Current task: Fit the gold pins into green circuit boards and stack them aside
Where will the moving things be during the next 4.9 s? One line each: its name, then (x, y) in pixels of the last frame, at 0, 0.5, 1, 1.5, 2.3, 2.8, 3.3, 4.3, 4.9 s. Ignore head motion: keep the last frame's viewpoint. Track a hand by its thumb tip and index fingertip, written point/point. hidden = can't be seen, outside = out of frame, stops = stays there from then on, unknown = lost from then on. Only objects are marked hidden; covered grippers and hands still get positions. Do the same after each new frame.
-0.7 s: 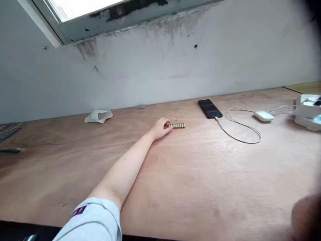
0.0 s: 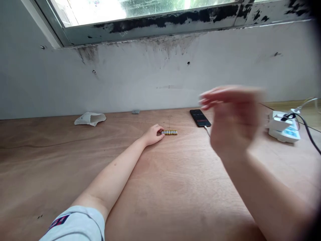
left hand: (163, 135)/(164, 131) (164, 134)/(164, 133) (163, 133)/(164, 131) (164, 133)/(164, 131) (164, 134)/(163, 123) (163, 134)/(163, 130) (164, 132)/(165, 128) (161, 131)/(162, 131) (161, 134)/(164, 131)
right hand: (193, 114)/(187, 107) (177, 135)/(173, 133) (176, 133)/(173, 132) (175, 133)/(173, 132) (176, 133)/(174, 128) (177, 132)/(174, 130) (177, 132)/(173, 130) (174, 132)/(171, 130) (177, 131)/(172, 129)

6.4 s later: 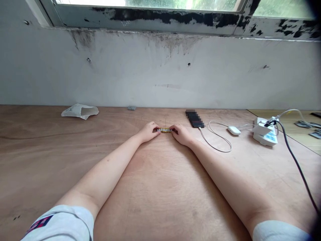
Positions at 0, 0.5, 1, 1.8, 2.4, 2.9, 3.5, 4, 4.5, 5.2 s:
green circuit board: hidden hidden hidden (22, 141) (21, 140) (25, 140) (64, 136) (140, 137) (164, 141) (162, 137)
left hand: (160, 132)/(161, 130) (159, 132)/(160, 129) (159, 132)/(161, 130) (143, 127)/(143, 124) (48, 140)/(25, 137) (58, 140)/(44, 132) (67, 136)/(63, 136) (139, 136)/(140, 134) (161, 142)/(161, 137) (161, 140)/(161, 134)

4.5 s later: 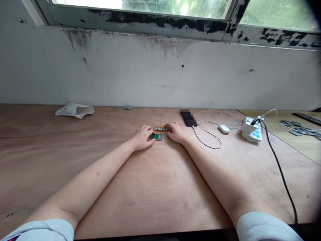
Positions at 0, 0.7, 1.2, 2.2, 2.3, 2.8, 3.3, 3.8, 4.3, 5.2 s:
right hand: (171, 132)/(165, 128) (168, 130)/(165, 128) (163, 136)/(160, 134) (164, 134)/(158, 133) (164, 134)/(158, 133) (162, 133)/(157, 132) (162, 131)/(159, 128) (160, 132)/(160, 126) (159, 133)/(160, 126) (165, 127)/(165, 124)

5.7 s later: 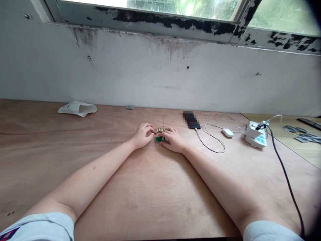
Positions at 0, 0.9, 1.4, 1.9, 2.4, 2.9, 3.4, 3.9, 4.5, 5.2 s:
green circuit board: (160, 139) (172, 141) (172, 141) (172, 138) (173, 140) (214, 157) (255, 161) (300, 166) hidden hidden
green circuit board: hidden (27, 136) (27, 135) (44, 134) (110, 134) (150, 143) (149, 144) (151, 144) (161, 141) (159, 141)
left hand: (153, 134)/(155, 133) (130, 129)/(131, 128) (53, 137)/(41, 135) (51, 137)/(42, 134) (111, 134)/(110, 131) (149, 144)/(151, 141) (149, 144)/(151, 140) (150, 144)/(153, 140) (160, 142)/(163, 138) (157, 143)/(160, 138)
right hand: (161, 143)/(157, 136) (174, 143)/(168, 137) (172, 134)/(169, 132) (167, 139)/(167, 129) (165, 139)/(167, 134) (207, 153)/(209, 154) (274, 143)/(274, 152) (192, 142)/(191, 139) (169, 133)/(167, 127) (171, 136)/(167, 134)

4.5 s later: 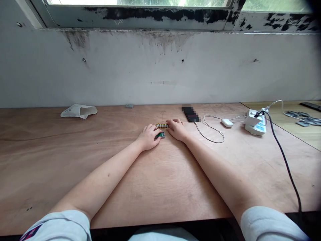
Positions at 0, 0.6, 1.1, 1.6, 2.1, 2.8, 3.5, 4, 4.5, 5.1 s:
right hand: (168, 128)/(166, 122) (170, 130)/(167, 129) (170, 133)/(165, 130) (170, 137)/(168, 137) (171, 138)/(170, 139) (165, 137)/(163, 139) (164, 131)/(161, 130) (162, 132)/(159, 131) (163, 132)/(160, 131) (167, 133)/(160, 134)

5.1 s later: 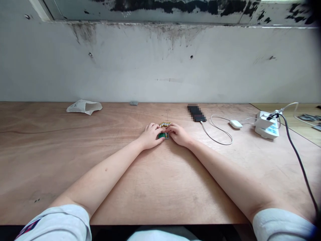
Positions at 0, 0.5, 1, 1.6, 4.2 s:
green circuit board: (163, 135) (163, 134) (162, 135) (162, 136) (320, 157)
left hand: (164, 138)/(165, 132) (165, 138)/(165, 132) (165, 139)/(164, 134) (146, 119)/(150, 124) (68, 134)/(58, 134)
right hand: (172, 132)/(164, 133) (169, 133)/(162, 131) (165, 132)/(168, 123) (160, 149)/(158, 139) (217, 134)/(214, 131)

